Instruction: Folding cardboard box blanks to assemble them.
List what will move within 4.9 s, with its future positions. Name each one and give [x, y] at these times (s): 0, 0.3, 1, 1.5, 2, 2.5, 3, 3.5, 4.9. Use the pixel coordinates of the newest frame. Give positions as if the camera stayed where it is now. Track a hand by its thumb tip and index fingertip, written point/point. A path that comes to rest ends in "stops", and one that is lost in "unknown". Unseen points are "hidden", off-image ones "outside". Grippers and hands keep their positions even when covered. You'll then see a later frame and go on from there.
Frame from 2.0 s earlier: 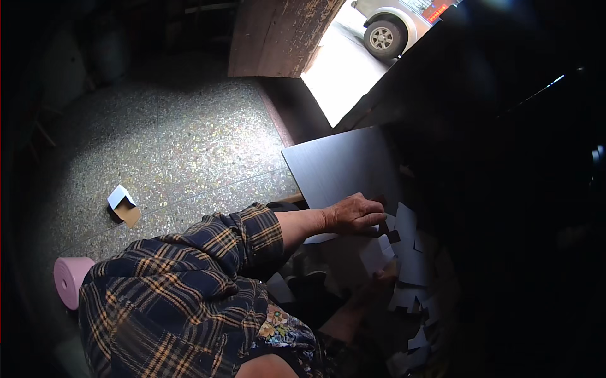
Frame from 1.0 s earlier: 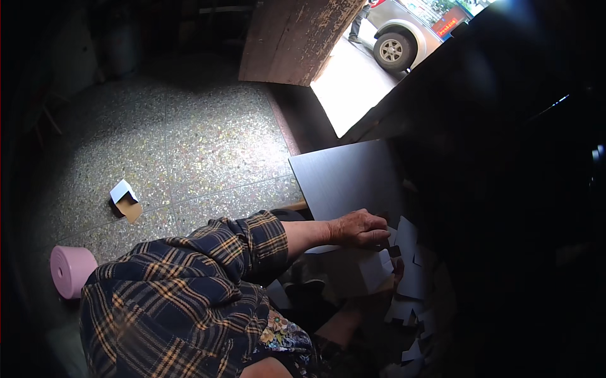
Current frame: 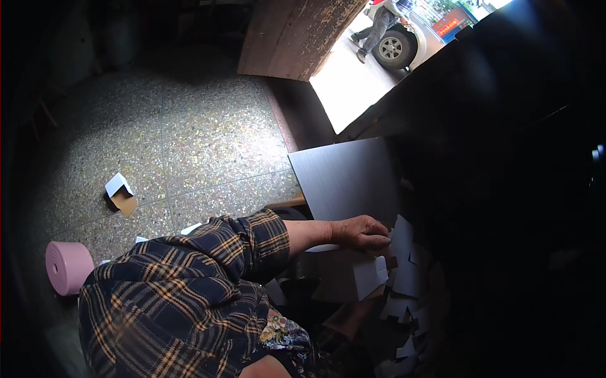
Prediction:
white cardboard box with brown interior: [352, 274] [353, 275] [350, 270] [350, 269] [351, 264] [352, 265] [347, 266] [344, 263] [345, 256]
left hand: [388, 242]/[378, 246] [391, 234]/[378, 244] [392, 230]/[376, 237] [392, 228]/[378, 237] [392, 219]/[377, 230] [391, 217]/[374, 234] [379, 253]/[363, 255] [388, 232]/[375, 238] [363, 243]/[367, 236]
right hand: [409, 264]/[392, 246] [411, 264]/[392, 246] [413, 261]/[393, 242] [416, 266]/[393, 247] [398, 280]/[373, 267] [388, 284]/[370, 281] [380, 269]/[369, 265] [364, 261]/[370, 250] [353, 273]/[371, 255]

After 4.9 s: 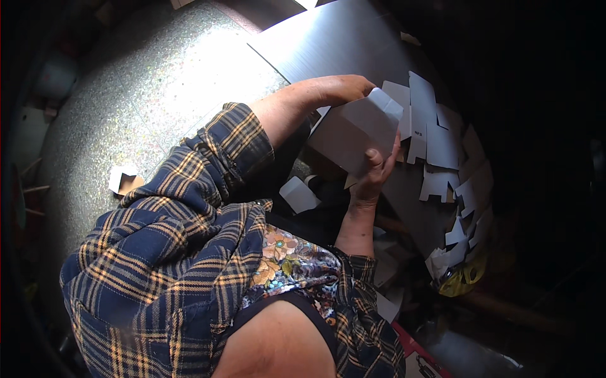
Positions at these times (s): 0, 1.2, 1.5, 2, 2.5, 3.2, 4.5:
white cardboard box with brown interior: [358, 131] [407, 119] [407, 115] [396, 114] [386, 99] [386, 61] [389, 94]
left hand: [376, 110]/[379, 102] [387, 138]/[416, 92] [388, 140]/[424, 104] [390, 149]/[425, 110] [382, 108]/[409, 66] [388, 89]/[392, 27] [389, 124]/[432, 104]
right hand: [373, 150]/[390, 123] [432, 134]/[448, 118] [433, 135]/[431, 119] [426, 136]/[421, 127] [409, 81]/[408, 91] [421, 98]/[431, 82] [397, 112]/[437, 90]

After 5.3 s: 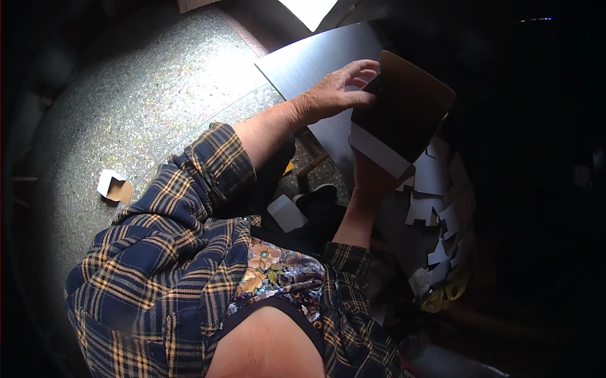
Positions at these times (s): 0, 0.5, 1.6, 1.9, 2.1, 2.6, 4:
white cardboard box with brown interior: [394, 121] [363, 109] [363, 117] [364, 117] [359, 119] [365, 111] [372, 108]
left hand: [378, 98]/[378, 68] [343, 86]/[356, 61] [356, 87]/[364, 76] [355, 82]/[361, 76] [351, 81]/[357, 75] [359, 77]/[358, 70] [363, 92]/[362, 59]
right hand: [400, 150]/[400, 125] [391, 145]/[388, 127] [381, 125]/[400, 115] [384, 124]/[400, 115] [386, 125]/[394, 114] [375, 122]/[398, 112] [363, 132]/[409, 119]

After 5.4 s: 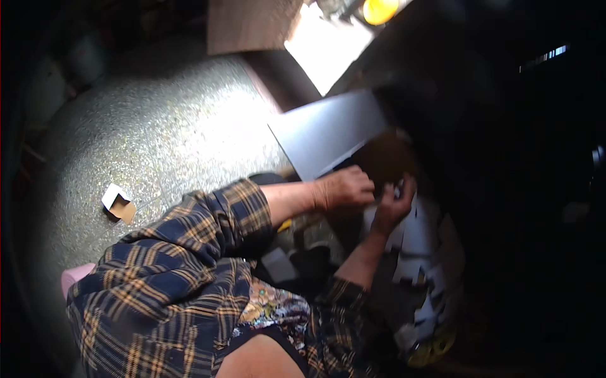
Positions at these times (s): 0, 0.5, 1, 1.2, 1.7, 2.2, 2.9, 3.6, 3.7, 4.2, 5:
white cardboard box with brown interior: [371, 175] [373, 173] [369, 172] [367, 170] [374, 179] [395, 212] [386, 211] [419, 222] [418, 220] [414, 208] [413, 206]
left hand: [361, 207]/[365, 200] [367, 173]/[376, 143] [366, 172]/[373, 146] [361, 166]/[367, 141] [367, 158]/[371, 147] [384, 192]/[398, 179] [397, 194]/[398, 177] [405, 194]/[408, 193] [402, 191]/[408, 194] [386, 168]/[403, 183] [391, 169]/[404, 183]
right hand: [390, 185]/[405, 173] [387, 189]/[397, 175] [385, 187]/[390, 173] [380, 186]/[389, 173] [361, 208]/[398, 189] [396, 245]/[417, 226] [394, 239]/[418, 233] [402, 258]/[444, 254] [402, 252]/[445, 254] [389, 234]/[439, 246] [392, 235]/[438, 246]

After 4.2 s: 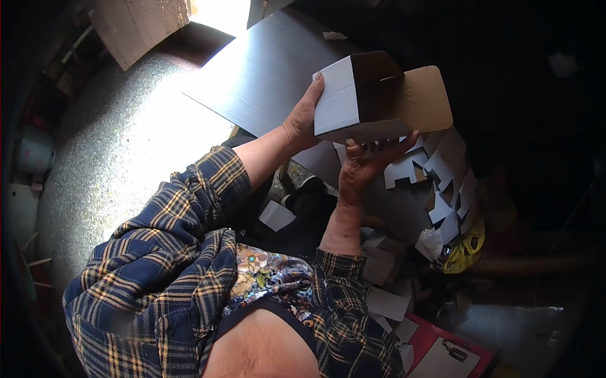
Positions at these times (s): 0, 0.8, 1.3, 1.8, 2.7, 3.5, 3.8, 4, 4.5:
white cardboard box with brown interior: [369, 100] [367, 98] [367, 98] [366, 99] [382, 118] [374, 122] stops
left hand: [319, 72]/[350, 81] [322, 69]/[350, 80] [325, 69]/[352, 80] [327, 72]/[350, 80] [357, 113]/[361, 91] [360, 120]/[361, 99] [362, 127]/[361, 100] [363, 137]/[360, 101] [360, 133]/[357, 100]
right hand: [349, 137]/[418, 132] [354, 137]/[417, 132] [358, 136]/[416, 129] [355, 138]/[416, 127] [398, 149]/[387, 123] [398, 149]/[376, 116] [398, 149]/[375, 114] [398, 150]/[382, 119] [398, 149]/[383, 119]

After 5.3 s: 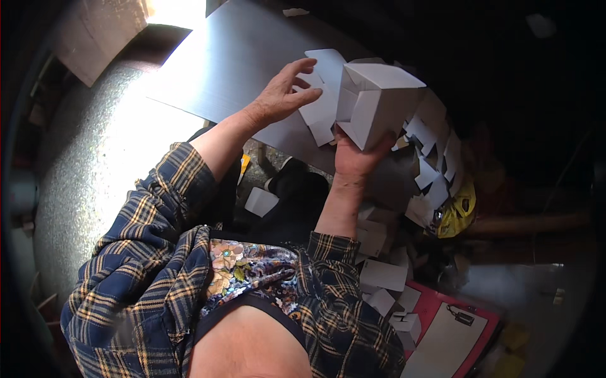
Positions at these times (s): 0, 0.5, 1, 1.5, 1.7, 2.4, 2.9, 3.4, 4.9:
white cardboard box with brown interior: [376, 104] [542, 290] hidden hidden hidden hidden hidden hidden hidden
white cardboard box blank: [327, 93] [327, 93] [327, 93] [330, 93] [326, 90] [322, 77] [350, 69] [297, 85] [334, 91]
left hand: [318, 92]/[314, 62] [312, 94]/[309, 67] [306, 99]/[305, 74] [307, 102]/[305, 83] [306, 106]/[302, 90] [302, 64]/[284, 44] [305, 60]/[292, 45] [307, 70]/[314, 68] [301, 84]/[317, 55]
right hand: [397, 131]/[384, 109] [485, 269]/[503, 249] [355, 135]/[354, 126] [324, 124]/[336, 111] [322, 117]/[340, 101] [330, 113]/[347, 92] [366, 122]/[361, 103] [338, 131]/[341, 96] [360, 115]/[354, 101]

